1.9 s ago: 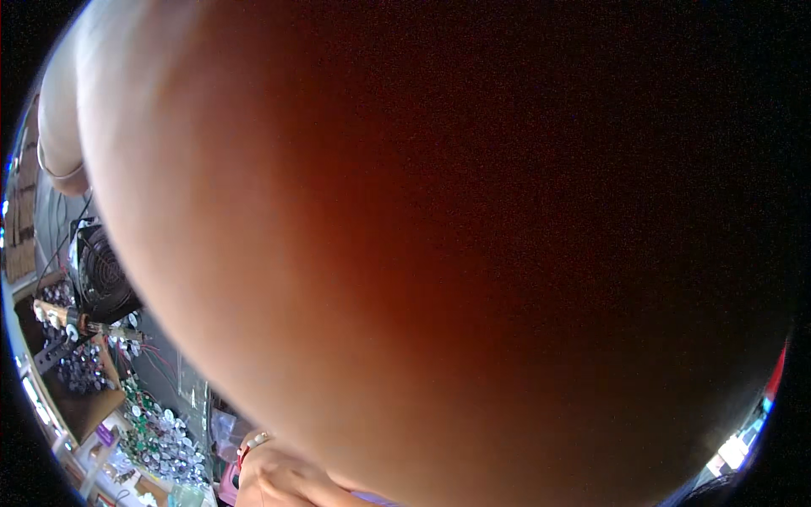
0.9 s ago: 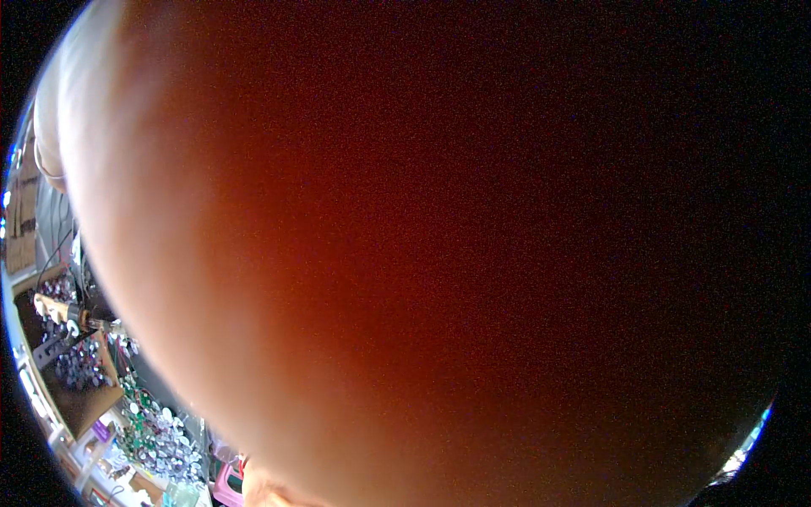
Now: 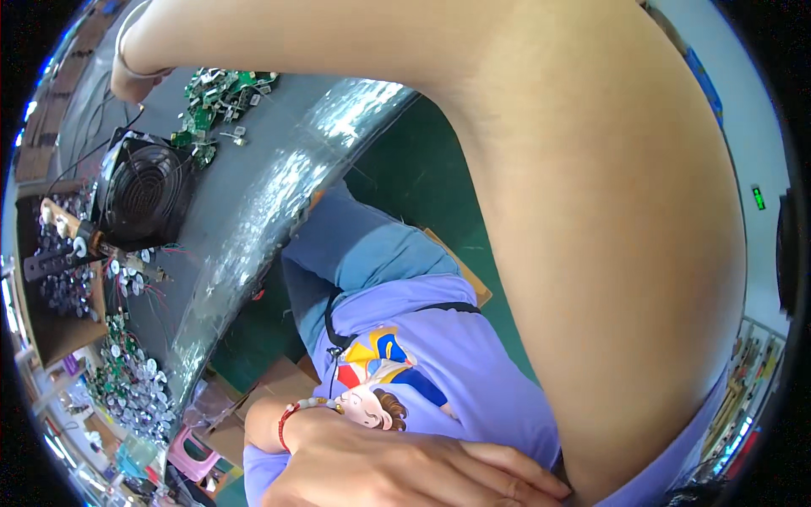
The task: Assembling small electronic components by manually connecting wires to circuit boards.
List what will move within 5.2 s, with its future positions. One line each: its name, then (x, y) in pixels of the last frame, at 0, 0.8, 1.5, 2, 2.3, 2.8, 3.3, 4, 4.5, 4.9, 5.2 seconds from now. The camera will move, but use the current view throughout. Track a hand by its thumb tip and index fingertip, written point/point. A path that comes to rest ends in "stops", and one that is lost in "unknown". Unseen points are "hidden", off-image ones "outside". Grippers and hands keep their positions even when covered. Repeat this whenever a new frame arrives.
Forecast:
pile of green circuit boards: (222, 101) (222, 101) (222, 101) (271, 79) (237, 102) (199, 138) (228, 130) (238, 147) (274, 118) (216, 141) (216, 141)
strand of solder wire: hidden hidden hidden (374, 113) (374, 113) (374, 113) (374, 113) (374, 113) (374, 113) (345, 189) (329, 240)
left hand: outside (459, 378)/(491, 333) (338, 194)/(308, 158) (343, 171)/(316, 131) (328, 174)/(305, 148) (305, 189)/(281, 163) (319, 175)/(294, 146) (307, 182)/(292, 152) (319, 189)/(304, 161) (308, 244)/(293, 219) (293, 304)/(295, 300)
right hand: (210, 93)/(203, 83) (166, 72)/(175, 64) (217, 184)/(215, 167) (315, 18)/(319, 22) (261, 77)/(273, 74) (190, 103)/(204, 89) (193, 93)/(215, 93) (194, 129)/(205, 126) (269, 6)/(270, 16) (221, 94)/(235, 102) (316, 284)/(307, 277)

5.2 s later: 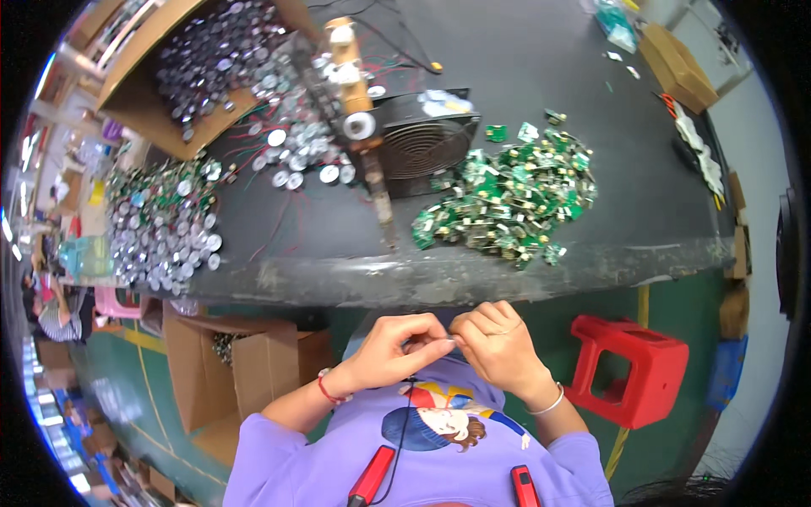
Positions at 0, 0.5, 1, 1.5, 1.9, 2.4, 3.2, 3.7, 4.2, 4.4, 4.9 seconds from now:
strand of solder wire: (496, 326) (429, 349) (428, 333) (396, 337) (424, 345) (523, 287) (442, 293) (449, 292) (423, 299) (421, 304) (446, 299)
small round silver motor with wires: hidden (271, 182) (272, 181) (310, 262) (354, 338) (297, 267) (308, 272) (310, 271) (322, 278) stops
small green circuit board: hidden hidden hidden hidden hidden (518, 261) (427, 284) (435, 262) (407, 298) (397, 314) (415, 282)
left hand: (449, 349)/(443, 344) (375, 342)/(364, 345) (281, 192)/(278, 177) (342, 296)/(335, 279) (382, 353)/(392, 332) (351, 276)/(348, 273) (379, 286)/(378, 282) (379, 287)/(376, 282) (395, 301)/(391, 301) (395, 303)/(391, 303) (386, 294)/(386, 287)
right hand: (459, 343)/(462, 335) (455, 357)/(465, 351) (425, 334)/(431, 331) (398, 335)/(408, 326) (416, 334)/(435, 338) (518, 278)/(529, 290) (424, 289)/(436, 289) (440, 284)/(451, 288) (406, 303)/(425, 303) (405, 299)/(422, 303) (425, 297)/(446, 298)

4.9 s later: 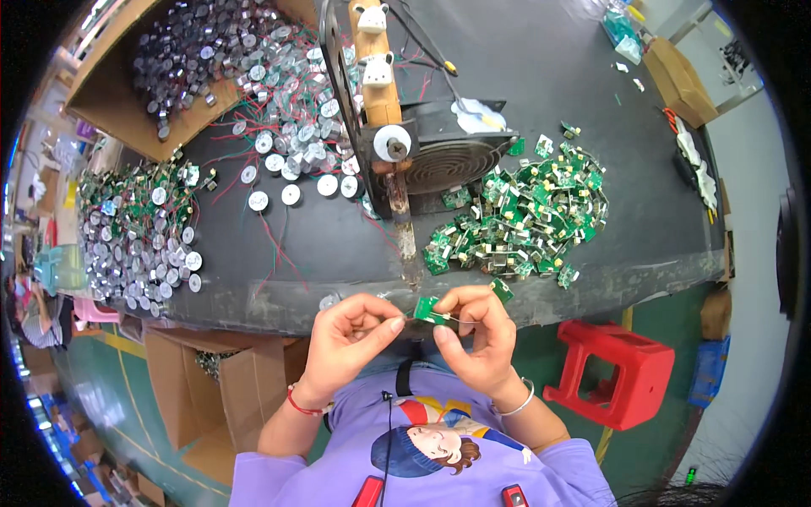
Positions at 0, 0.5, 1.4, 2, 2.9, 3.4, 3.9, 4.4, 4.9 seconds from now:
strand of solder wire: (456, 321) (439, 325) (437, 301) (434, 304) (429, 313) (449, 350) (408, 350) (491, 311) (449, 318)
small round silver motor with wires: (258, 200) (258, 200) (258, 200) (258, 200) (258, 200) (258, 200) (367, 358) (340, 330) (313, 299)
small green circuit board: (430, 309) (417, 306) (428, 290) (427, 289) (418, 300) hidden hidden hidden hidden
small green circuit board: (502, 290) (502, 290) (502, 290) (502, 290) (502, 290) (502, 290) (502, 290) (495, 289) (452, 291)
left hand: (397, 323)/(397, 314) (399, 314)/(395, 311) (400, 300)/(393, 297) (403, 304)/(396, 300) (397, 311)/(393, 308) (218, 215)/(219, 188) (394, 371)/(373, 348) (357, 302)/(356, 297) (389, 306)/(386, 304)
right hand: (440, 326)/(463, 326) (441, 329)/(449, 329) (439, 311)/(448, 312) (436, 310)/(448, 310) (433, 318)/(444, 316) (460, 349)/(462, 348) (406, 359)/(423, 348) (503, 307)/(510, 312) (453, 314)/(469, 318)

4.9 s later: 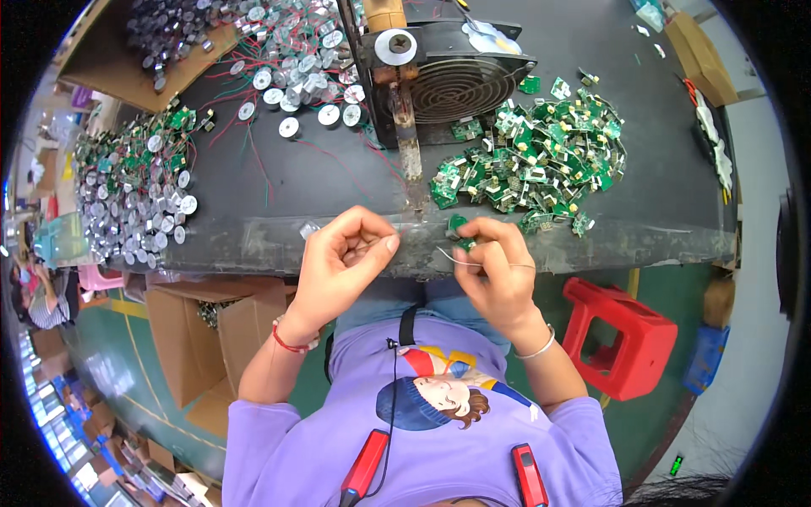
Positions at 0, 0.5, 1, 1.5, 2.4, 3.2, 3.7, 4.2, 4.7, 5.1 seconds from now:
strand of solder wire: (456, 260) (464, 260) (441, 241) (440, 251) (462, 251) (470, 270) (439, 322) (452, 276) (446, 274) (437, 253)
small round silver motor with wires: (289, 127) (289, 127) (289, 127) (289, 127) (289, 127) (317, 237) (368, 337) (286, 225) (307, 229) (310, 226)
small green circuit board: (460, 231) (435, 234) (432, 222) (430, 219) (380, 239) hidden hidden hidden hidden hidden
small green circuit board: hidden hidden hidden hidden (475, 225) (475, 225) (475, 225) (453, 248) (433, 243) (426, 233)
left hand: (393, 243)/(389, 241) (399, 258)/(397, 255) (408, 233)/(401, 232) (406, 233)/(398, 233) (347, 244)/(340, 246) (345, 245)/(314, 236) (387, 348)/(395, 322) (355, 235)/(354, 229) (389, 247)/(388, 244) (399, 242)/(397, 239)
right hand: (460, 256)/(477, 261) (449, 263)/(474, 261) (447, 252)/(458, 250) (445, 253)/(457, 251) (469, 261)/(471, 258) (462, 274)/(479, 268) (431, 305)/(455, 312) (453, 259)/(469, 268) (437, 263)/(459, 270) (445, 259)/(455, 256)

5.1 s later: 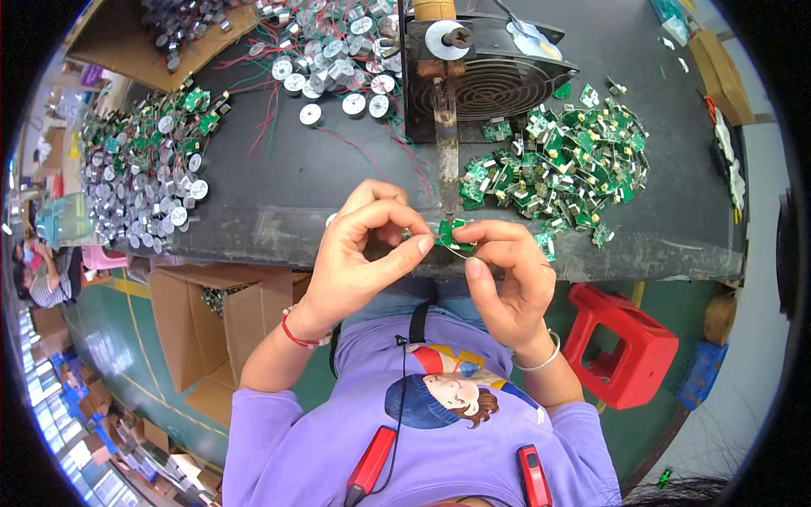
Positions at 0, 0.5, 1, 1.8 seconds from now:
strand of solder wire: (461, 255) (472, 242) (476, 259) (470, 250)
small green circuit board: (454, 234) (465, 220) (456, 224) (457, 221)
right hand: (469, 261)/(480, 260) (478, 246)/(489, 244) (476, 255)/(490, 254) (475, 252)/(492, 255)

